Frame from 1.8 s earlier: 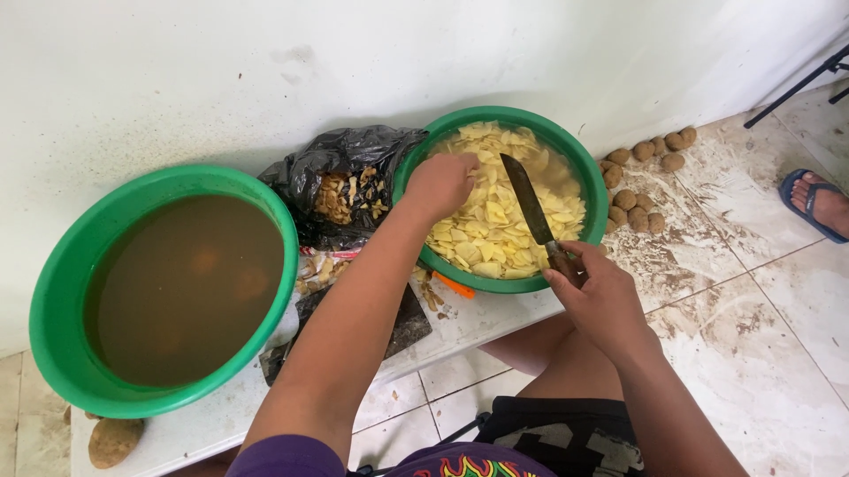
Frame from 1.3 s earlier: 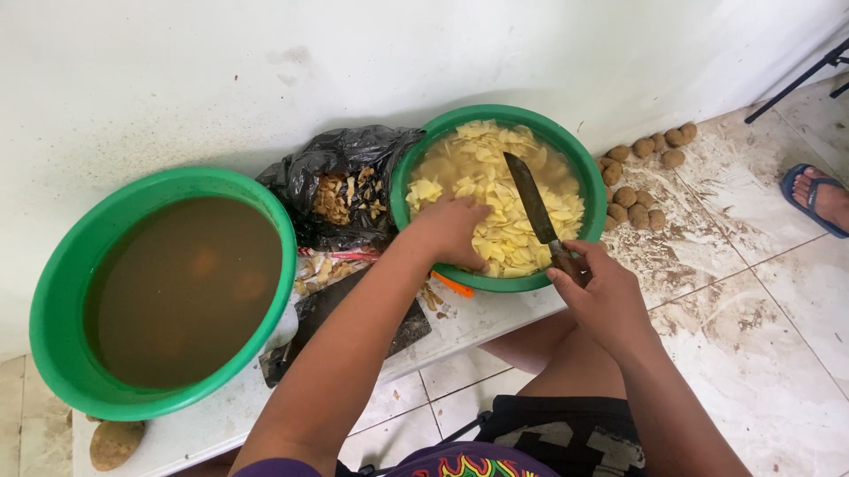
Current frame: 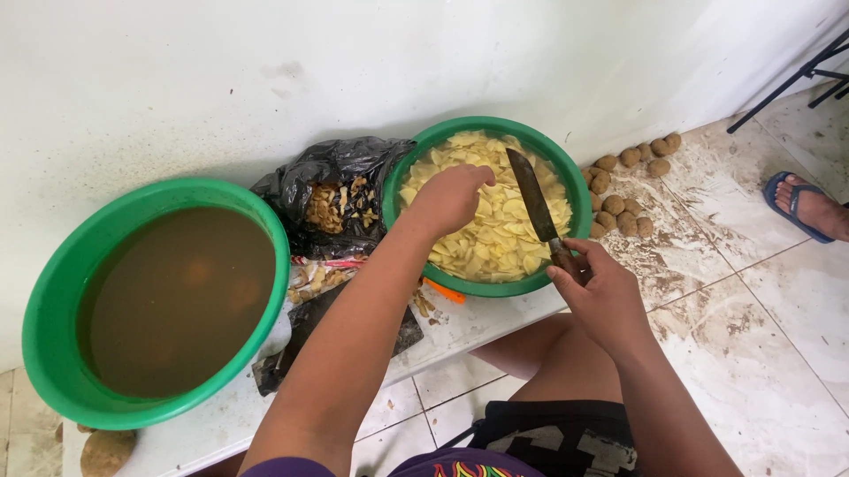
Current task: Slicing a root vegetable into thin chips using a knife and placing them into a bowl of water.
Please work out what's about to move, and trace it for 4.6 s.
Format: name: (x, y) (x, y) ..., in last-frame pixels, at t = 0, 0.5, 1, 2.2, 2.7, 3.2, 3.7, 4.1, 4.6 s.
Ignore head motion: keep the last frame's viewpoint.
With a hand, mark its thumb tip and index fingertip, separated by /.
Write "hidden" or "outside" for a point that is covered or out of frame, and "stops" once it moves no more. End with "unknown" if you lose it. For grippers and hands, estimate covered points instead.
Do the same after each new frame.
kitchen knife with wooden handle: (544, 223) (536, 225) (532, 227) (501, 236) (453, 272) (394, 343) (382, 355) (371, 351) (368, 351)
peeled potato piece: hidden hidden hidden (346, 318) (350, 317) (345, 332) (340, 346) (345, 336) (346, 337)
left hand: (474, 197)/(488, 186) (462, 195)/(467, 203) (461, 195)/(470, 181) unknown
right hand: (548, 265)/(568, 243) (543, 271)/(561, 248) (537, 271)/(557, 247) (511, 279)/(527, 253) (484, 329)/(488, 292) (431, 388)/(426, 355) (413, 398)/(410, 365) (402, 398)/(400, 364) (397, 398)/(396, 365)

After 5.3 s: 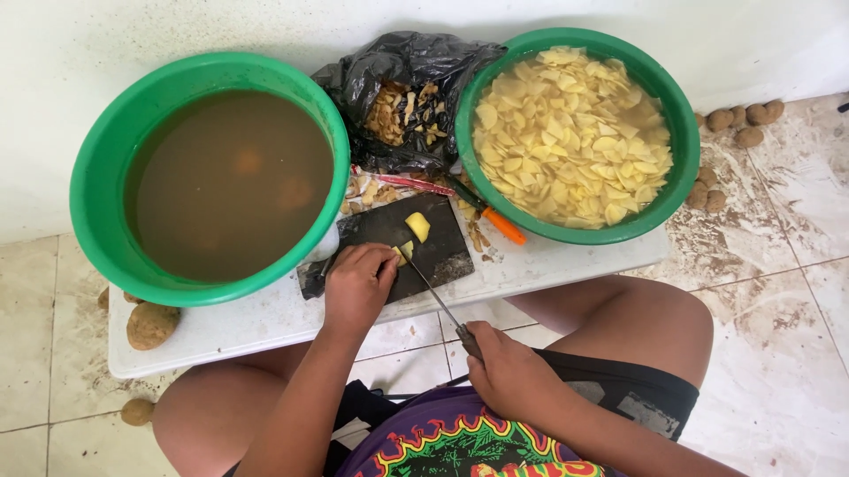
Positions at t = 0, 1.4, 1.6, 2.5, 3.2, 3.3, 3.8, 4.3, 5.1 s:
kitchen knife with wooden handle: (442, 306) (406, 257) (405, 258) (427, 287) (441, 297) (441, 296) (425, 281) (427, 287) (426, 291)
right hand: (472, 360)/(470, 329) (433, 310)/(435, 283) (432, 309)/(434, 282) (454, 345)/(455, 324) (473, 353)/(474, 333) (475, 349)/(473, 328) (454, 339)/(455, 311) (458, 349)/(458, 323) (453, 354)/(462, 342)

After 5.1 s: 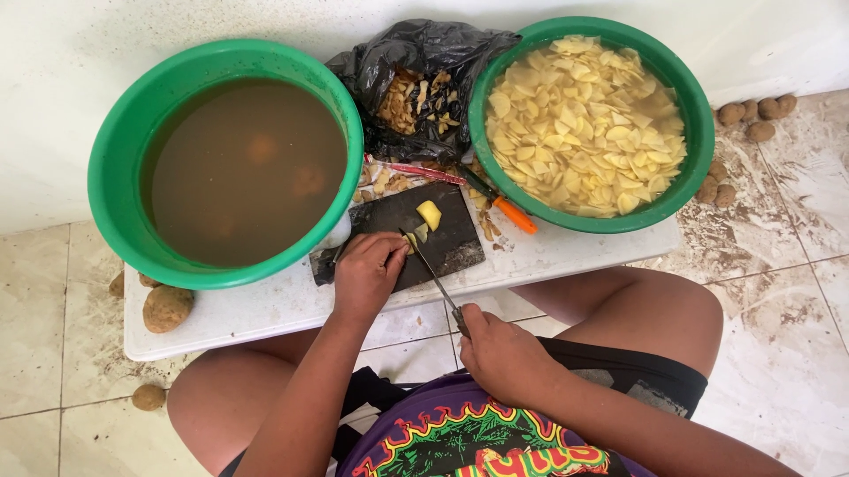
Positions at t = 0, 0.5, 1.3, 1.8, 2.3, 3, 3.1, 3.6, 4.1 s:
right hand: (464, 343)/(472, 332) (471, 336)/(472, 313) (461, 343)/(468, 326) (465, 339)/(471, 317) (458, 335)/(460, 312) (466, 346)/(474, 334) (471, 345)/(479, 331) (468, 336)/(469, 312) (466, 331)/(470, 306)

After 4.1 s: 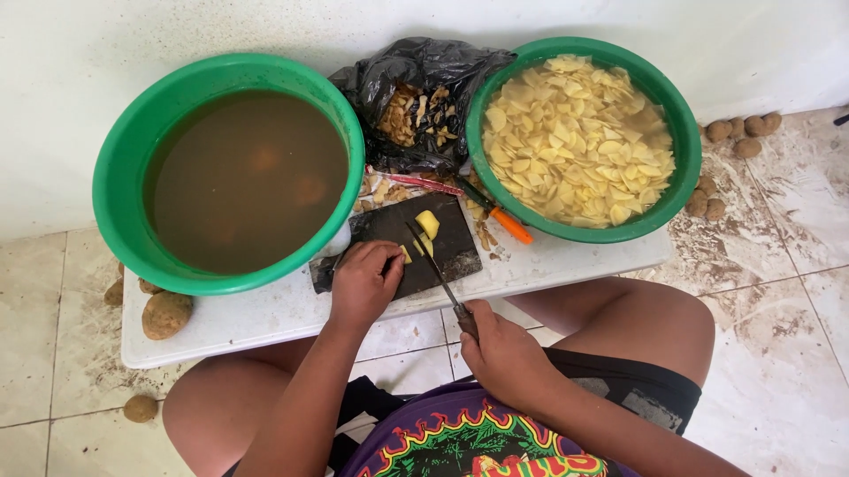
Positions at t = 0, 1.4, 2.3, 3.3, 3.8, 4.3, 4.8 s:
kitchen knife with wooden handle: (440, 278) (438, 296) (446, 291) (461, 293) (533, 235) (584, 212) (477, 270)
small bunch of thin potato slices: (424, 244) (424, 244) (424, 244) (427, 251) (493, 178) hidden hidden
left hand: (400, 256)/(400, 253) (398, 254)/(398, 255) (394, 261)/(391, 230) (420, 261)/(418, 246) (408, 263)/(402, 241) (400, 261)/(399, 246) (397, 261)/(397, 244)
right hand: (464, 338)/(467, 313) (464, 353)/(472, 340) (474, 348)/(474, 315) (490, 326)/(484, 320) (559, 303)/(559, 270) (590, 270)/(606, 243) (503, 323)/(500, 285)

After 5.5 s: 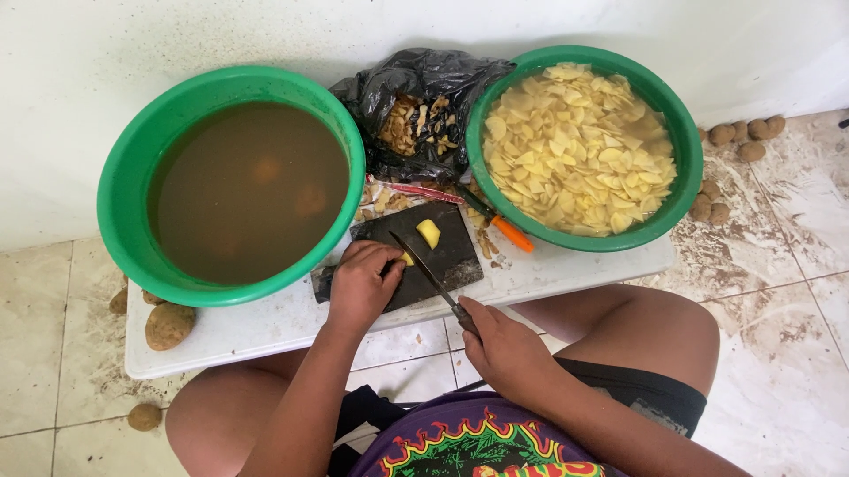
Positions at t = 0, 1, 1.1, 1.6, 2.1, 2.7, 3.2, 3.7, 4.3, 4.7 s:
kitchen knife with wooden handle: (436, 284) (441, 298) (441, 297) (442, 296) (440, 297) (440, 297) (449, 297) (449, 296) (441, 298) (440, 297)
right hand: (467, 337)/(464, 299) (471, 357)/(470, 322) (473, 356)/(474, 321) (471, 354)/(469, 316) (470, 355)/(468, 319) (467, 355)/(466, 322) (476, 354)/(477, 323) (474, 354)/(476, 320) stops

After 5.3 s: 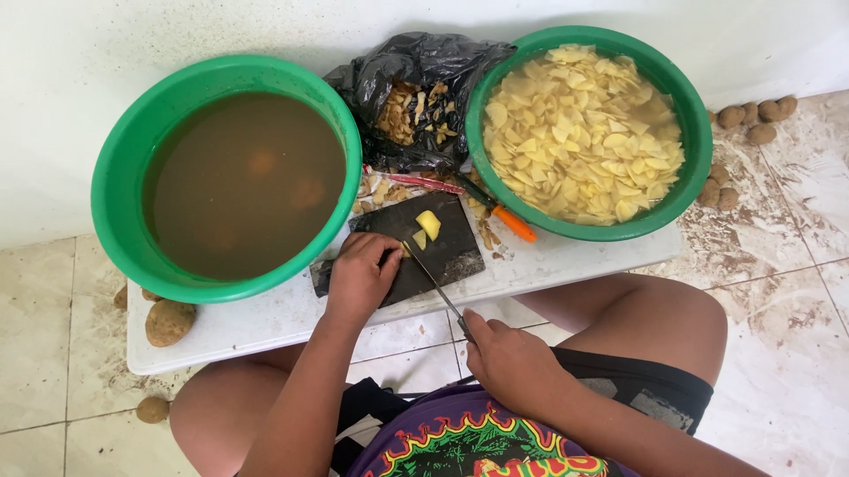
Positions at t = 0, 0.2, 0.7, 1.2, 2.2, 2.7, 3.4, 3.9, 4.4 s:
left hand: (399, 252)/(398, 249) (399, 253)/(399, 240) (397, 257)/(410, 232) (400, 253)/(396, 247) (399, 253)/(397, 250) (396, 253)/(396, 251) (397, 253)/(396, 252) (399, 252)/(400, 241) (399, 254)/(406, 233)

